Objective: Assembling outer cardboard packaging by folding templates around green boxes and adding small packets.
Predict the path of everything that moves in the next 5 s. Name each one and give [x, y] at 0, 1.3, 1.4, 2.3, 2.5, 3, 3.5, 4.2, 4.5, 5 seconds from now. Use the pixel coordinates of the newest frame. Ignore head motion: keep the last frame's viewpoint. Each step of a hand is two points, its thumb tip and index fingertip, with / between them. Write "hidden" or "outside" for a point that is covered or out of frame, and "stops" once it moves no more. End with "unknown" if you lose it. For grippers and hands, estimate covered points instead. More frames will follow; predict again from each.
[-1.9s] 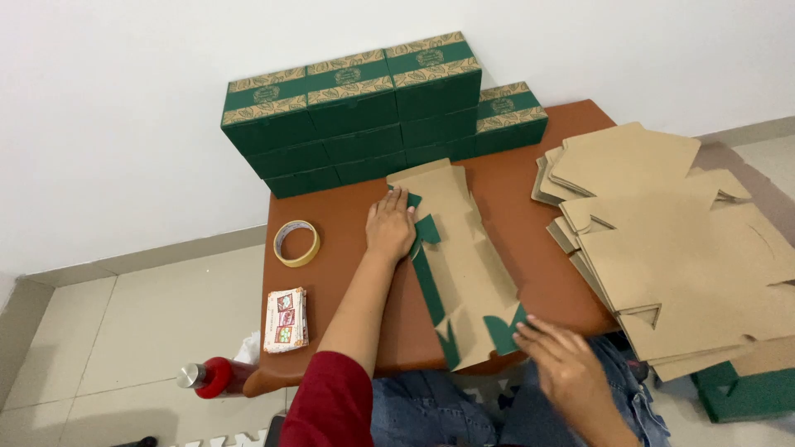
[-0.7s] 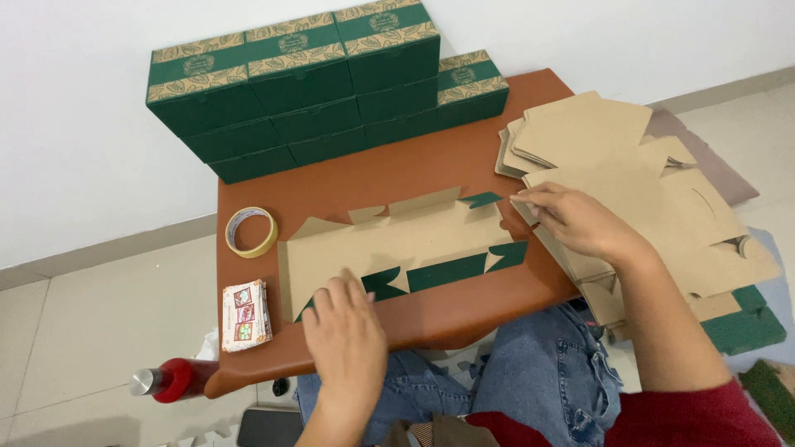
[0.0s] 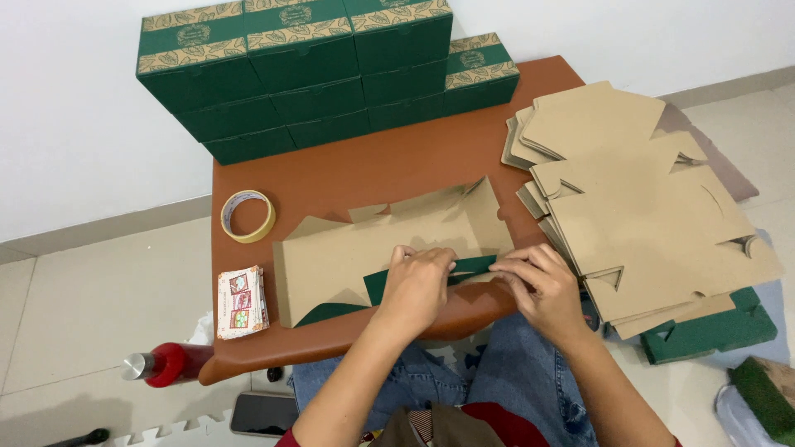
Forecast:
green and brown cardboard box: [395, 252] [407, 240] [412, 238] [383, 241] [381, 235] [377, 223] [382, 220] [391, 212] stops
left hand: [449, 265]/[454, 268] [433, 294]/[451, 298] [422, 292]/[436, 299] [397, 339]/[394, 340] [395, 333]/[398, 330] [374, 309]/[377, 297] [379, 295]/[382, 282] [378, 294]/[382, 278] [378, 292]/[384, 281] [386, 294]/[391, 284]
right hand: [497, 266]/[490, 266] [534, 235]/[526, 213] [546, 239]/[529, 223] [435, 299]/[422, 293] [418, 281]/[419, 279] [416, 277]/[401, 273] [439, 251]/[419, 240] [432, 254]/[422, 258] [427, 250]/[418, 250] [424, 253]/[411, 258]

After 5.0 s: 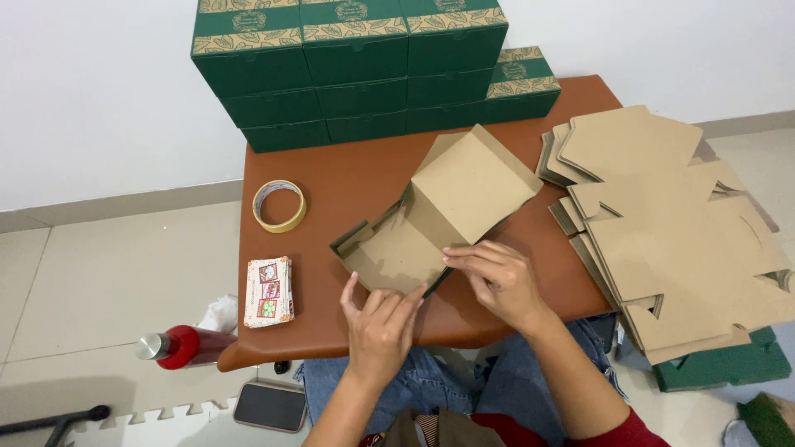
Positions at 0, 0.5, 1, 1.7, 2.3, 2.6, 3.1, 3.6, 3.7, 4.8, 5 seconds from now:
small white printed packet: [268, 292] [268, 292] [268, 292] [268, 292] [268, 292] [268, 292] [268, 292] [268, 292] [268, 292] [272, 301] [308, 303]
left hand: [417, 298]/[424, 288] [428, 307]/[420, 291] [420, 306]/[435, 278] [397, 261]/[401, 262] [411, 265]/[412, 267] [414, 272]/[424, 250] [418, 292]/[415, 287] [210, 294]/[212, 266] [213, 290]/[218, 263] [225, 286]/[217, 262] [295, 297]/[280, 263]
right hand: [458, 260]/[445, 264] [467, 266]/[445, 271] [445, 320]/[452, 275] [449, 288]/[446, 283] [439, 291]/[435, 289] [428, 300]/[427, 276] [515, 278]/[490, 270] [350, 328]/[331, 314] [288, 329]/[273, 304] [305, 313]/[288, 310] [353, 313]/[329, 307]

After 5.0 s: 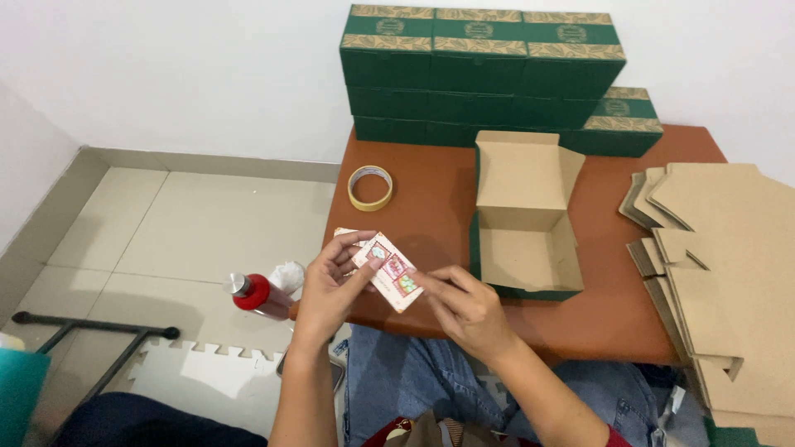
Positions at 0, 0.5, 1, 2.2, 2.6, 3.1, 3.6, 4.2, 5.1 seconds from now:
green and brown cardboard box: [525, 219] [525, 219] [525, 219] [528, 252] [529, 249] [538, 251] [531, 251] [524, 248] [612, 185]
small white printed packet: [391, 271] [532, 243] [507, 248] [522, 254] hidden hidden hidden hidden hidden
left hand: [383, 262]/[375, 231] [505, 239]/[508, 228] [483, 236]/[489, 238] [470, 238]/[488, 209] [487, 260]/[494, 220] [495, 286]/[495, 253] [492, 291]/[484, 278] [486, 281]/[485, 279] [560, 222]/[561, 189]
right hand: [428, 290]/[411, 278] [558, 248]/[549, 229] [530, 240]/[524, 240] [609, 253]/[590, 220] [582, 283]/[574, 244] [592, 291]/[593, 260] [587, 294]/[581, 282] [568, 296]/[566, 269] [620, 234]/[653, 199]

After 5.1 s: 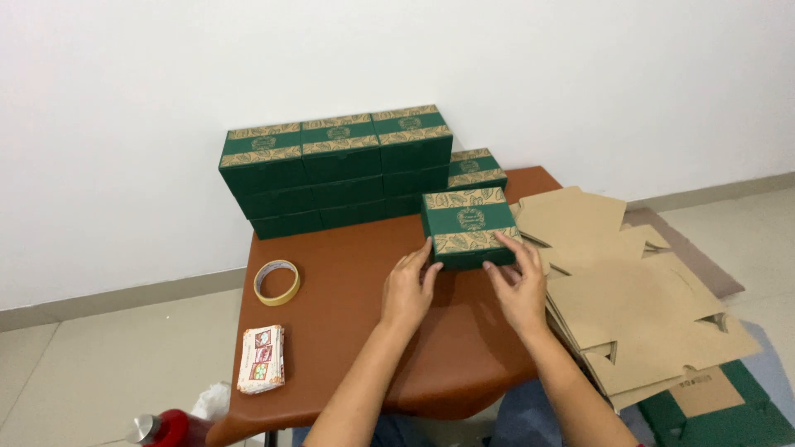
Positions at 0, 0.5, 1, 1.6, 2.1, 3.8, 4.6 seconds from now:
green and brown cardboard box: [471, 227] [496, 162] [479, 160] [474, 147] stops
left hand: [439, 268]/[432, 240] [439, 256]/[436, 224] [430, 256]/[431, 232] [425, 254]/[435, 253] [432, 261]/[438, 258] [430, 279]/[438, 270] [431, 262]/[429, 253]
right hand: [487, 265]/[498, 231] [506, 192]/[517, 163] [491, 181]/[498, 156] [488, 177]/[489, 153] [534, 215]/[531, 178] [529, 292]/[530, 268] [523, 268]/[523, 238]

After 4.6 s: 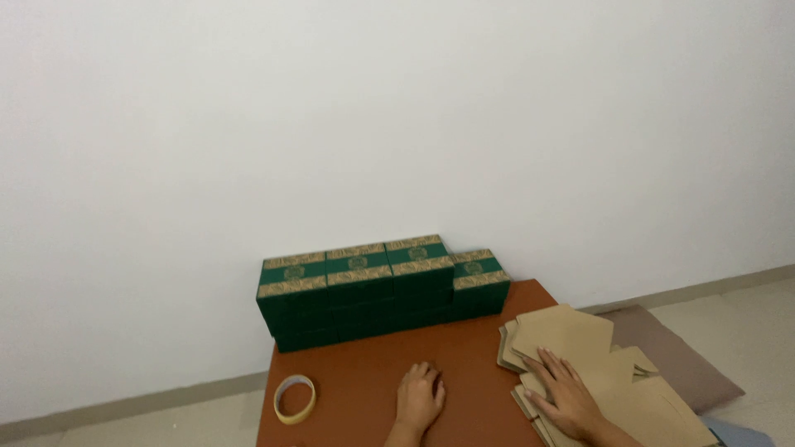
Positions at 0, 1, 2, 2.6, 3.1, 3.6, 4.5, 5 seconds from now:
flat cardboard box template: [602, 387] [599, 399] [558, 422] [424, 428] [421, 420] [425, 419] [424, 435] [424, 437]
left hand: [440, 383]/[438, 373] outside outside outside outside outside outside outside
right hand: [525, 392]/[522, 360] outside outside outside outside/[474, 441] outside outside outside/[463, 434]

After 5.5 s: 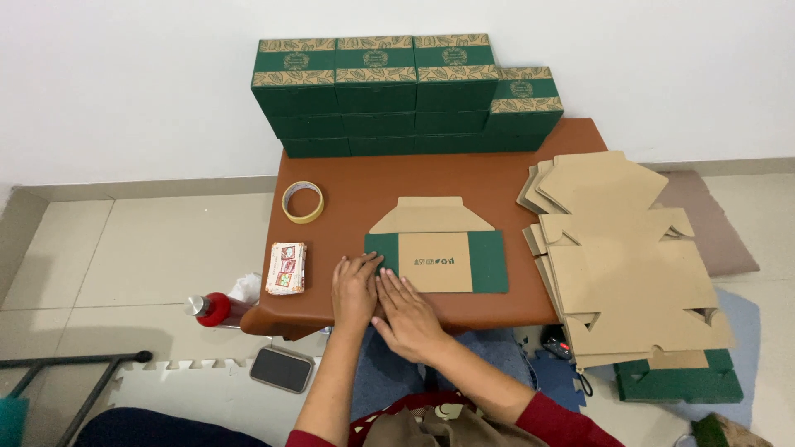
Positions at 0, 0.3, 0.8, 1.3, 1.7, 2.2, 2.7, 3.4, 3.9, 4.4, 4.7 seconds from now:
left hand: [371, 272]/[383, 259] [373, 271]/[382, 260] [381, 246]/[372, 233] [433, 279]/[419, 250] [433, 281]/[422, 249] [433, 282]/[421, 249] [466, 295]/[455, 260] [392, 300]/[387, 265] [400, 295]/[399, 264] stops
right hand: [371, 320]/[377, 281] [458, 278]/[457, 251] [457, 297]/[473, 279] [460, 305]/[494, 272] [456, 293]/[466, 262] [452, 252]/[465, 228] [475, 283]/[486, 272] [484, 273]/[482, 238] [433, 283]/[443, 253] [423, 207]/[436, 182] [427, 269]/[445, 236]

